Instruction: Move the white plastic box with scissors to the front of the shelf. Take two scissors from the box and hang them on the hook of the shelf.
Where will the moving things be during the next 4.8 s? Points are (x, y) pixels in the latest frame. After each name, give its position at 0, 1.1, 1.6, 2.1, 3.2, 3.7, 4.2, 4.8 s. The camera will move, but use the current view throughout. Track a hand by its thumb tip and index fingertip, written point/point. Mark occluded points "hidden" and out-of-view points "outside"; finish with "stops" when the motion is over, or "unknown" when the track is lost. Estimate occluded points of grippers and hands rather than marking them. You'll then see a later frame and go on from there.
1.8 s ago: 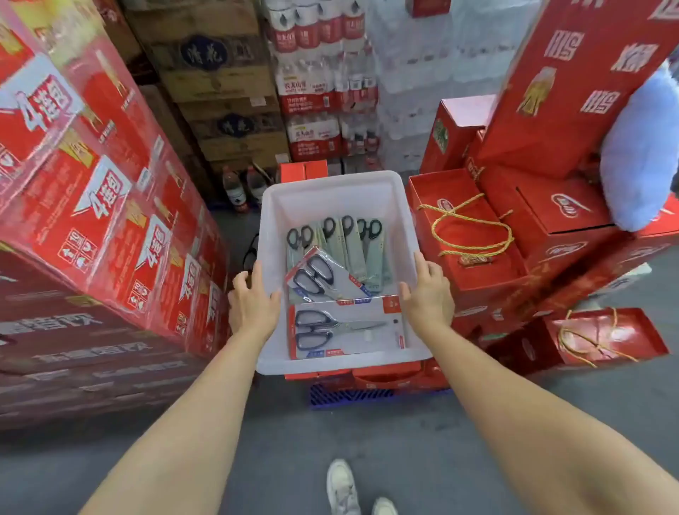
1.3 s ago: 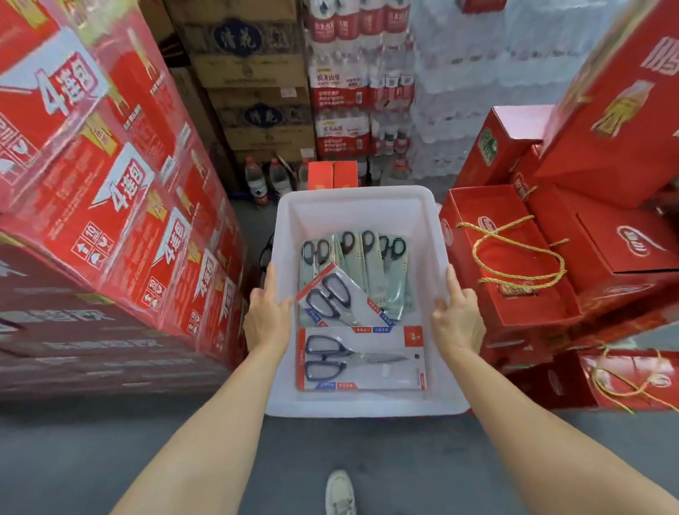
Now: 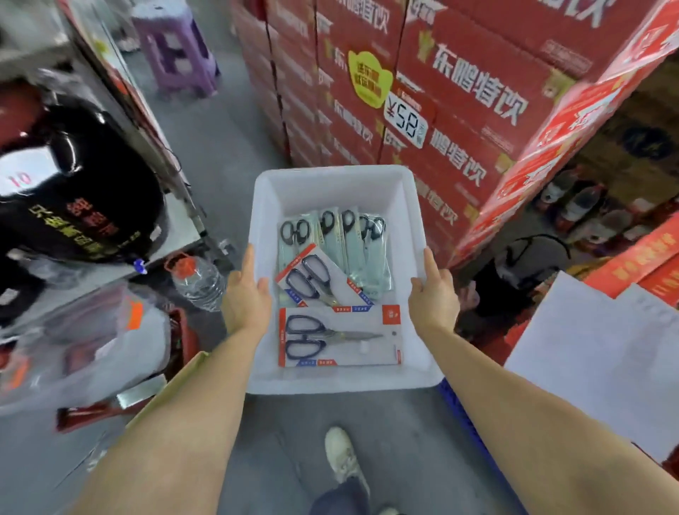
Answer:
white plastic box: (339, 278) (208, 31) outside outside outside outside outside outside
large scissors on red-white card: (339, 336) (339, 336) (339, 336) (339, 336) (339, 336) (339, 336) (339, 336) (153, 4)
left hand: (262, 277)/(248, 243) (173, 85)/(154, 67) (143, 31)/(126, 16) outside outside outside outside outside
right hand: (420, 278)/(431, 246) (272, 53)/(271, 35) (228, 7)/outside outside outside outside outside outside

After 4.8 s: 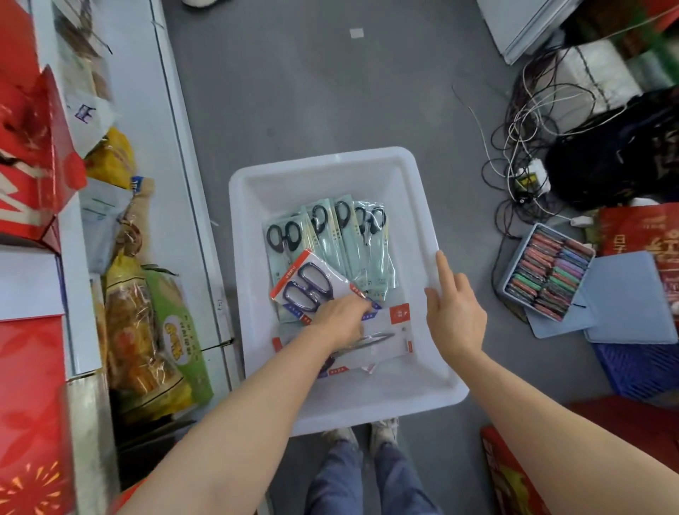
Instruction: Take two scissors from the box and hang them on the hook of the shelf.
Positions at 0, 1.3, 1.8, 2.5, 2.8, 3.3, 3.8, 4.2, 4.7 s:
large scissors on red-white card: (345, 342) (237, 259) (170, 278) hidden hidden hidden hidden hidden hidden
large scissors on red-white card: (318, 291) (327, 319) (353, 307) hidden hidden hidden hidden hidden hidden
left hand: (360, 324)/(371, 310) (207, 244)/(206, 235) (132, 268)/(122, 252) unknown
right hand: (434, 289)/(442, 253) (331, 291)/(328, 297) (353, 293)/(332, 279) unknown

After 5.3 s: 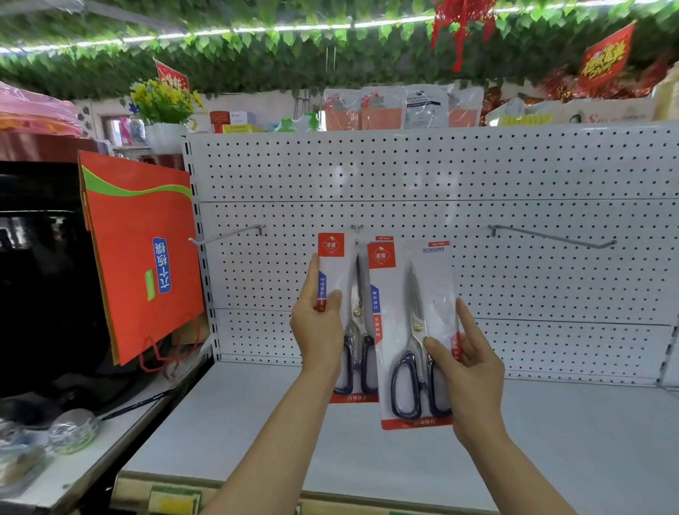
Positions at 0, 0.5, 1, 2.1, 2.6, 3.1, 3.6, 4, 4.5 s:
large scissors on red-white card: (354, 316) (346, 304) hidden hidden hidden hidden hidden hidden hidden
large scissors on red-white card: (415, 331) (401, 329) (366, 323) (357, 301) (358, 298) stops
left hand: (333, 293)/(310, 256) (336, 282)/(317, 251) (320, 270)/(316, 258) (360, 263)/(356, 231) (358, 268)/(350, 223) (355, 322)/(333, 271) (525, 471)/(498, 399) outside outside
right hand: (425, 342)/(454, 299) (414, 335)/(442, 293) (379, 330)/(407, 291) (366, 311)/(391, 285) (367, 310)/(395, 283) (418, 335)/(444, 299) (609, 499)/(635, 447) outside unknown

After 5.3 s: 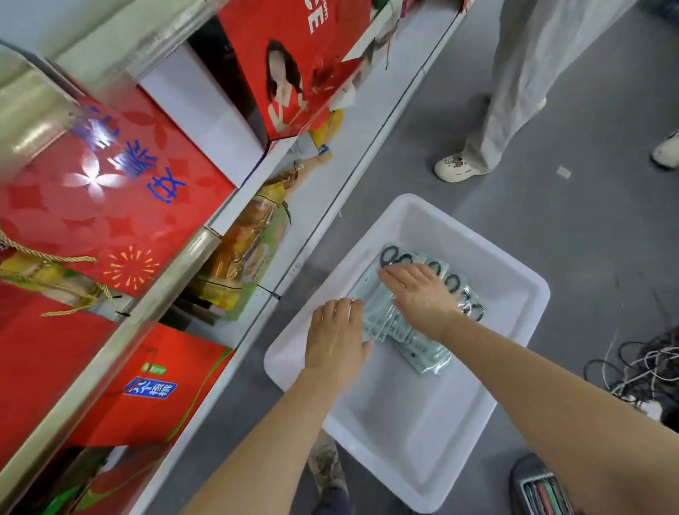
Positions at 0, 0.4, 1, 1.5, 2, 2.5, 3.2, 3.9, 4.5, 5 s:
small scissors in pale green pack: (393, 297) (393, 297) (401, 313) (387, 337) (342, 354) hidden hidden hidden hidden hidden
small scissors in pale green pack: (414, 303) (414, 303) (406, 293) (406, 315) (381, 324) outside hidden hidden hidden hidden
left hand: (372, 335)/(358, 297) (376, 333)/(348, 324) (356, 340)/(358, 335) (383, 336)/(381, 340) (326, 340)/(325, 337) outside unknown
right hand: (407, 307)/(389, 276) (376, 307)/(360, 270) (395, 296)/(388, 265) (394, 310)/(398, 277) (367, 310)/(359, 266) outside unknown

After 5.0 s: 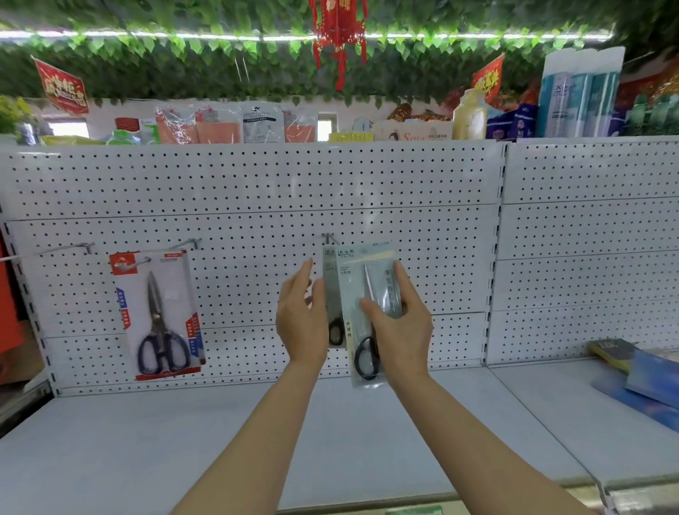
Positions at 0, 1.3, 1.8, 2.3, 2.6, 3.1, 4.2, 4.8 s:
small scissors in pale green pack: (370, 315) (347, 291) (342, 285) stops
left hand: (316, 278)/(307, 257) (348, 273)/(339, 238) (343, 294)/(325, 251) (396, 404)/(373, 360) outside outside outside outside
right hand: (365, 300)/(396, 261) (349, 280)/(370, 259) (370, 297)/(390, 267) (479, 398)/(492, 353) outside outside outside outside

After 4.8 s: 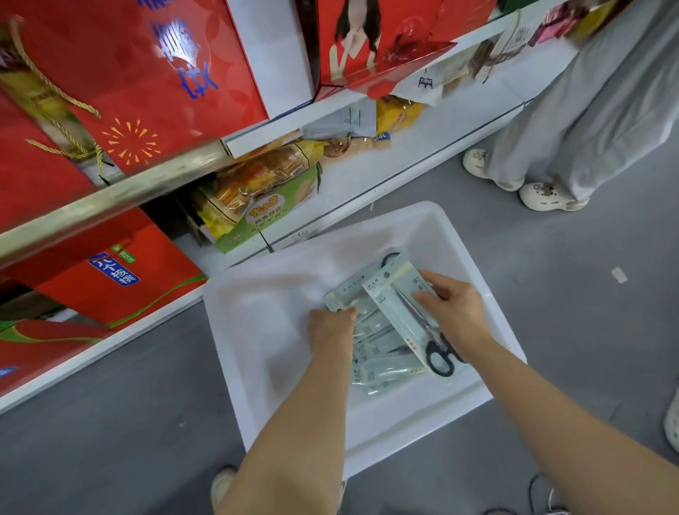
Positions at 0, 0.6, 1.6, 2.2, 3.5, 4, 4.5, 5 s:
small scissors in pale green pack: (359, 303) (307, 309) hidden hidden hidden hidden hidden hidden
small scissors in pale green pack: (414, 315) (373, 307) hidden hidden hidden hidden hidden hidden
left hand: (357, 307)/(340, 316) (278, 307)/(269, 298) unknown
right hand: (419, 293)/(414, 271) (371, 275)/(372, 249) unknown

